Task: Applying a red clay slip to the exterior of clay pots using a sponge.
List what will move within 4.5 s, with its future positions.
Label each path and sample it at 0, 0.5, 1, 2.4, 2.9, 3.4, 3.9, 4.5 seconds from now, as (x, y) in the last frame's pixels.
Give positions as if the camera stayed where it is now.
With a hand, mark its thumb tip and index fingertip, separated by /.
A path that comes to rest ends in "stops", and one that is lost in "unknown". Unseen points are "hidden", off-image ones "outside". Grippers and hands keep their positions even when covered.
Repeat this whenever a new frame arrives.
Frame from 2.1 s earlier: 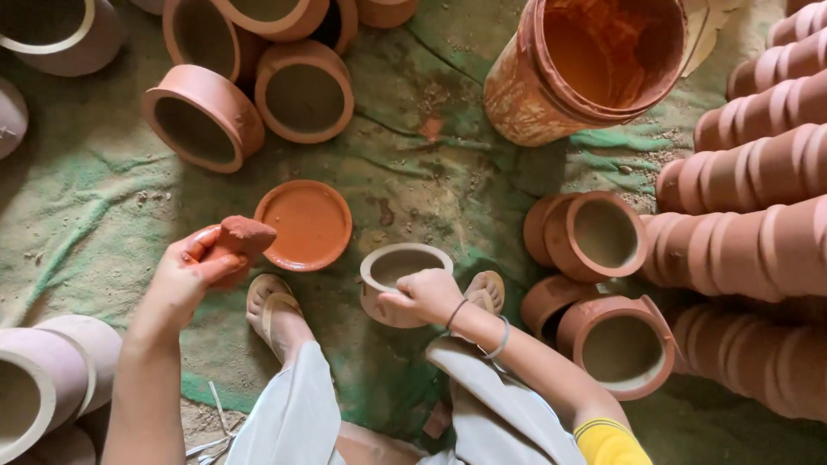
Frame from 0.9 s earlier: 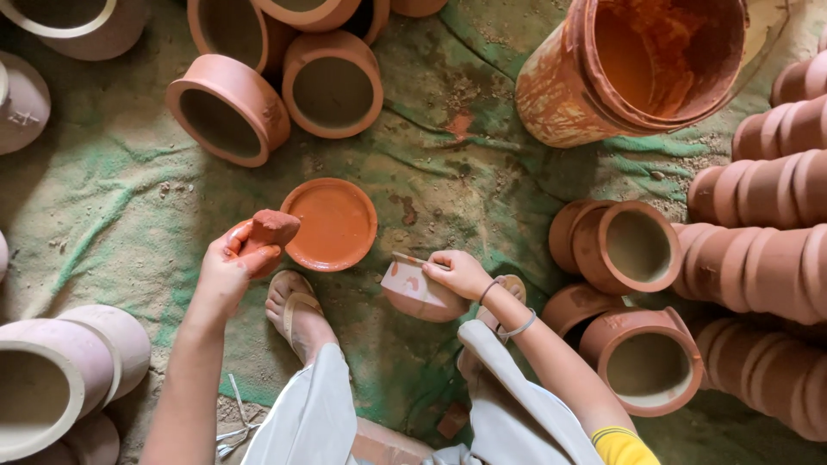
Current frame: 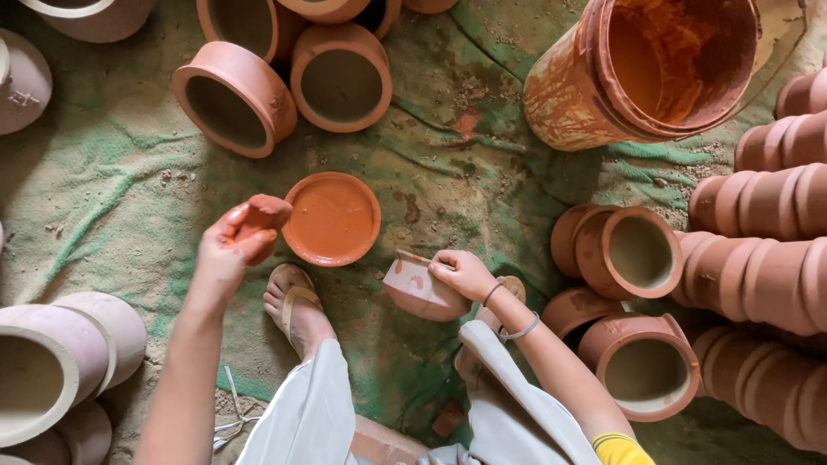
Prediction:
red slip-soaked sponge: (265, 214) (319, 222) hidden (344, 247) (345, 245) (346, 242) (318, 240) (389, 231)
small round clay pot: (426, 287) (425, 289) (425, 287) (433, 310) (425, 310) (426, 313) (435, 297) (452, 273)
left hand: (269, 235)/(264, 208) (312, 233)/(307, 216) (319, 235)/(315, 224) (345, 246)/(339, 244) (361, 233)/(350, 240) (351, 247)/(339, 249) (306, 214)/(329, 220) (385, 245)/(388, 213)
right hand: (431, 268)/(434, 271) (430, 270)/(432, 272) (429, 269)/(433, 272) (433, 297)/(435, 296) (435, 296)/(434, 294) (437, 298)/(437, 298) (456, 286)/(458, 300) (525, 259)/(466, 275)

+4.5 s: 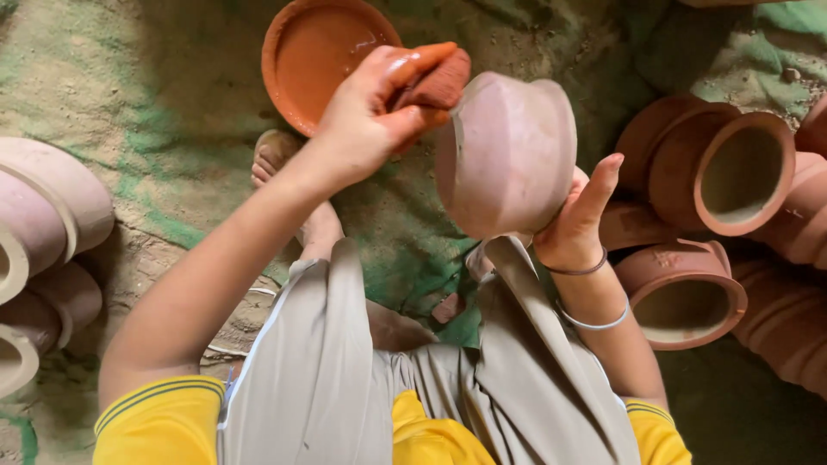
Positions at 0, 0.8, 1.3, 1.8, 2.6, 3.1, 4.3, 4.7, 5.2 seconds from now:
red slip-soaked sponge: (437, 83) (455, 81) (403, 141) (490, 197) (429, 109) (493, 145) (421, 77) (463, 132) (500, 196)
small round clay pot: (507, 155) (511, 168) (516, 176) (505, 160) (502, 183) (506, 160) (501, 148) (495, 151) (488, 152)
left hand: (427, 105)/(440, 48) (421, 118)/(463, 69) (406, 134)/(433, 97) (459, 206)/(491, 194) (421, 126)/(446, 102) (463, 182)/(492, 155) (407, 101)/(425, 62) (447, 166)/(471, 154) (466, 211)/(485, 197)
right hand: (624, 162)/(524, 159) (644, 211)/(543, 146) (678, 242)/(563, 177) (636, 151)/(515, 138) (660, 208)/(531, 157) (626, 175)/(514, 153) (662, 208)/(554, 189) (601, 154)/(521, 160) (586, 171)/(545, 160)

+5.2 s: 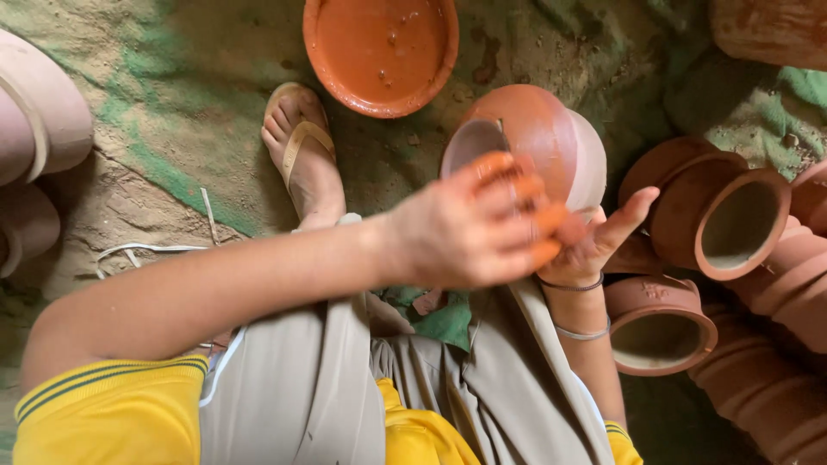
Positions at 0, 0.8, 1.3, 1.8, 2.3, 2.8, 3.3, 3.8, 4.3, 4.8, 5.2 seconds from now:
red slip-soaked sponge: (566, 227) (532, 98) (556, 152) (536, 177) (579, 186) (552, 213) (514, 163) (551, 212) (477, 89) (524, 215) (526, 143)
small round clay pot: (525, 161) (540, 174) (551, 169) (556, 185) (546, 171) (565, 176) (567, 171) (580, 165) (533, 175) (497, 167) (490, 159)
left hand: (524, 234)/(550, 225) (498, 147)/(548, 127) (508, 183)/(544, 169) (506, 211)/(538, 204) (550, 211)/(595, 199) (516, 237)/(543, 232) (465, 173)/(527, 158) (500, 219)/(550, 217) (484, 100)/(499, 60) (490, 233)/(524, 217) (516, 175)/(542, 160)
right hand: (624, 207)/(577, 182) (676, 217)/(581, 167) (683, 214)/(588, 161) (674, 230)/(608, 168) (676, 222)/(591, 169) (686, 231)/(608, 170) (689, 224)/(611, 163) (693, 218)/(627, 157) (636, 232)/(557, 173) (588, 199)/(482, 173) (621, 176)/(501, 187)

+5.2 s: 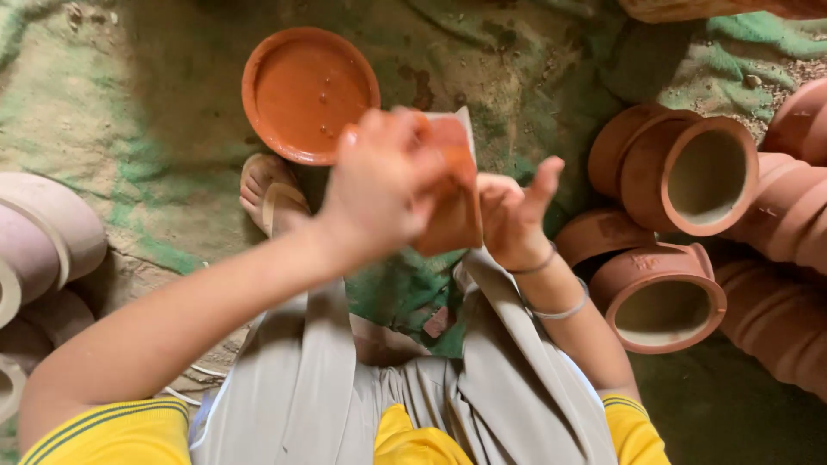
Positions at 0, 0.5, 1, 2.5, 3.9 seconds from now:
red slip-soaked sponge: (437, 161) (417, 113) (406, 115) (417, 157) (418, 107)
small round clay pot: (434, 182) (440, 200) (429, 186) (443, 180) (429, 197)
left hand: (439, 190)/(455, 172) (424, 135)/(439, 123) (408, 136)/(421, 116) (438, 201)/(438, 177) (421, 121)/(429, 114)
right hand: (556, 162)/(453, 203) (589, 179)/(471, 215) (551, 203)/(461, 219) (558, 150)/(467, 184) (593, 195)/(472, 218)

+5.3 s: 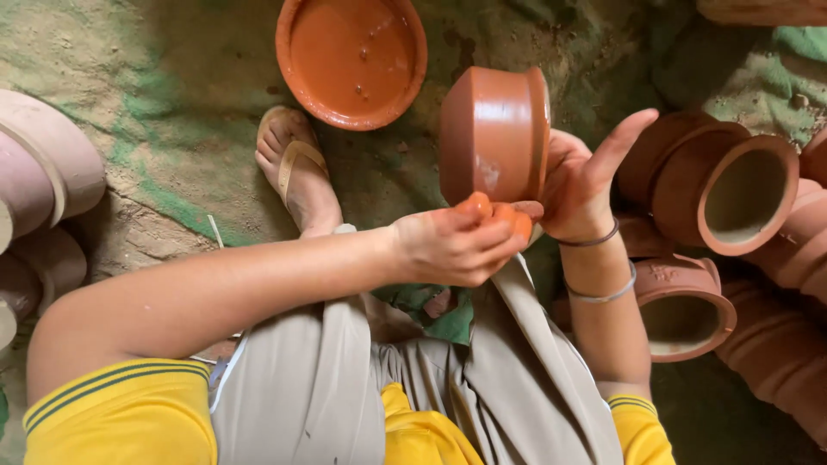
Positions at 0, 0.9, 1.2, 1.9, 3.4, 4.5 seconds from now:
red slip-soaked sponge: (514, 214) (465, 69) (478, 67) (445, 102) (478, 177) hidden
small round clay pot: (495, 142) (489, 171) (489, 163) (481, 209) (518, 120) (518, 127)
left hand: (510, 214)/(510, 199) (474, 81)/(473, 69) (484, 86)/(488, 70) (448, 94)/(455, 100) (468, 182)/(483, 179) unknown
right hand: (658, 124)/(529, 170) (666, 230)/(564, 224) (674, 234)/(571, 227) (700, 247)/(576, 231) (536, 179)/(553, 165) (543, 183)/(579, 149)

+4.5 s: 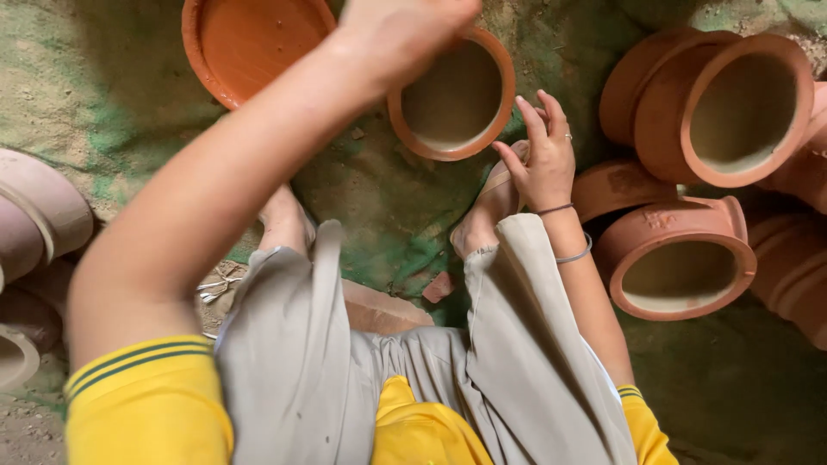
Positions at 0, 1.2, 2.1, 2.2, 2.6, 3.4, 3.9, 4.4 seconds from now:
red slip-soaked sponge: hidden (405, 142) (331, 117) (324, 115) (298, 119) (125, 272) (37, 320) outside
small round clay pot: (451, 90) (451, 90) (539, 114) (574, 102) (619, 72) (483, 401) stops
right hand: (498, 147)/(523, 101) (509, 143)/(528, 110) (521, 136)/(558, 126) (540, 131)/(588, 125) (580, 126)/(631, 117) (708, 135)/(726, 123) (646, 199)/(680, 185) (546, 209)/(562, 197)

